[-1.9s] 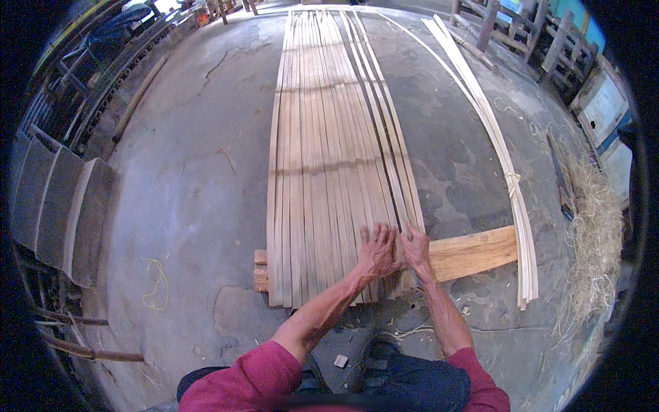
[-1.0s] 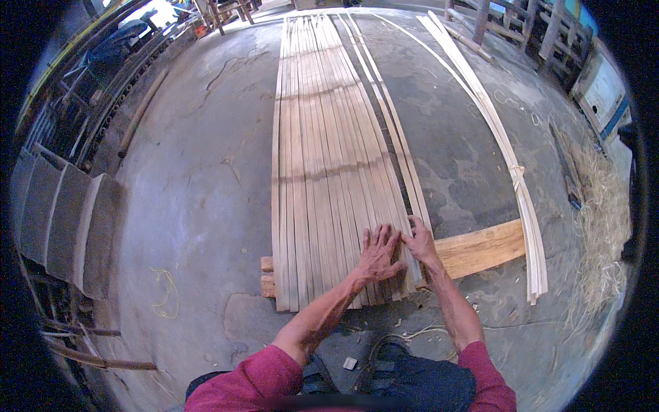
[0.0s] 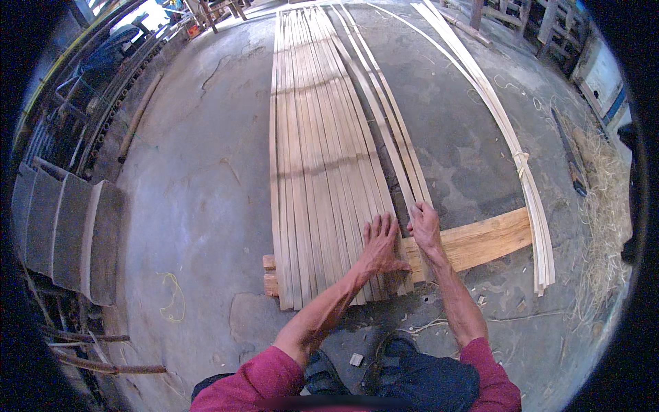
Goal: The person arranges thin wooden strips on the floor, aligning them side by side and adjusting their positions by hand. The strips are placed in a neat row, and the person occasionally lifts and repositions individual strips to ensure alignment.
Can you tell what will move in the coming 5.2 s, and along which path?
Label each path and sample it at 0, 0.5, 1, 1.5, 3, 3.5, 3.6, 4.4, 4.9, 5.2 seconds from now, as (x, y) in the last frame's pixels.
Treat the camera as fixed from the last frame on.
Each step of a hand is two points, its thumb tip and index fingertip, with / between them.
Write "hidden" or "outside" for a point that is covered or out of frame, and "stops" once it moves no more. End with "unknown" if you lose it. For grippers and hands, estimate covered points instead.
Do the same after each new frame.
thin pale wooden strip: (390, 142) (372, 143) (367, 146) (374, 146) stops
left hand: (407, 269)/(394, 220) (397, 260)/(394, 222) (389, 259)/(384, 223) (397, 262)/(390, 221) (396, 265)/(383, 218) (396, 259)/(391, 221) (399, 258)/(393, 222) (402, 256)/(392, 222) (414, 269)/(404, 231) (413, 268)/(404, 232)
right hand: (410, 210)/(410, 211) (396, 211)/(394, 212) (384, 207)/(384, 204) (392, 203)/(392, 200) (395, 225)/(397, 213) (401, 224)/(402, 219) (403, 223)/(406, 217) (405, 229)/(409, 219) (408, 221)/(411, 212) (408, 222)/(410, 206)

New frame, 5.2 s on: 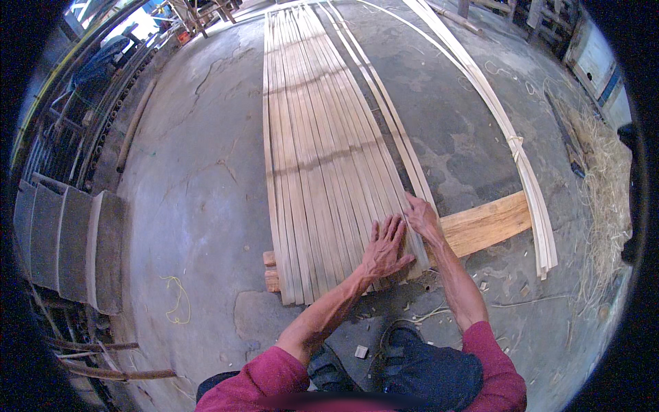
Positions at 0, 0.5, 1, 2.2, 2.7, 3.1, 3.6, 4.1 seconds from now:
thin pale wooden strip: (397, 137) (396, 134) (405, 130) (384, 133) (382, 133) (387, 125) (364, 128) (355, 134)
left hand: (413, 256)/(401, 221) (416, 257)/(408, 224) (415, 258)/(408, 224) (418, 254)/(408, 221) (420, 256)/(407, 221) (420, 262)/(410, 221) (410, 261)/(409, 225) (388, 248)/(380, 218)
right hand: (405, 212)/(406, 196) (421, 205)/(424, 192) (417, 158)/(420, 148) (414, 209)/(419, 194) (414, 209)/(419, 195) (411, 199)/(417, 182) (388, 198)/(394, 184) (379, 202)/(384, 189)

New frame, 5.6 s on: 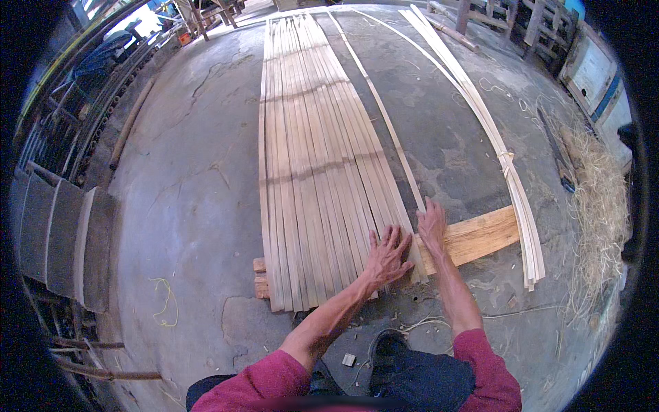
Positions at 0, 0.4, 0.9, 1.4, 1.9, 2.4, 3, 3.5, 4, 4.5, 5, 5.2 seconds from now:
thin pale wooden strip: (399, 148) (396, 134) (387, 144) (422, 123) (440, 122) (478, 122) (377, 136) (385, 145) (389, 148) (392, 155) stops
right hand: (420, 212)/(423, 200) (412, 184)/(416, 171) (411, 219)/(417, 204) (424, 135)/(428, 128) (440, 180)/(445, 171) (478, 191)/(485, 181) (413, 210)/(417, 200) (410, 215)/(414, 200) (406, 211)/(410, 193) stops

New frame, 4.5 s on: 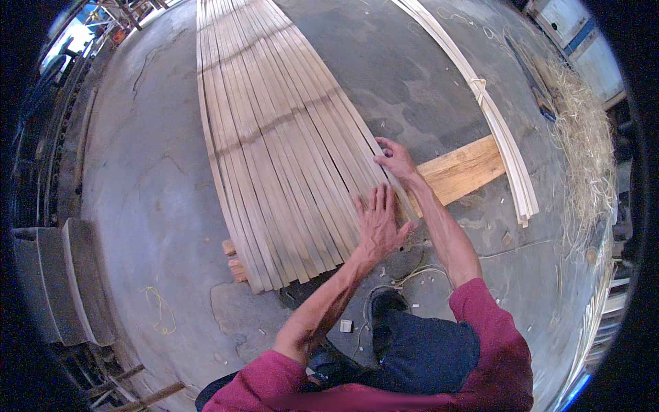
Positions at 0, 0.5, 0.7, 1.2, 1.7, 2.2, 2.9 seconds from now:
thin pale wooden strip: (346, 99) (348, 104) (348, 104) (352, 113) (354, 114) (351, 105) (339, 89)
left hand: (412, 221)/(387, 186) (393, 201)/(374, 166) (392, 202)/(375, 165) (387, 205)/(370, 168) (404, 232)/(387, 196) (403, 231)/(388, 197) (365, 224)/(350, 190)
right hand: (375, 160)/(375, 140) (377, 160)/(376, 142) (376, 160)/(375, 143) (375, 157)/(374, 143) (373, 158)/(369, 145) (378, 159)/(372, 146) (391, 150)/(392, 133)

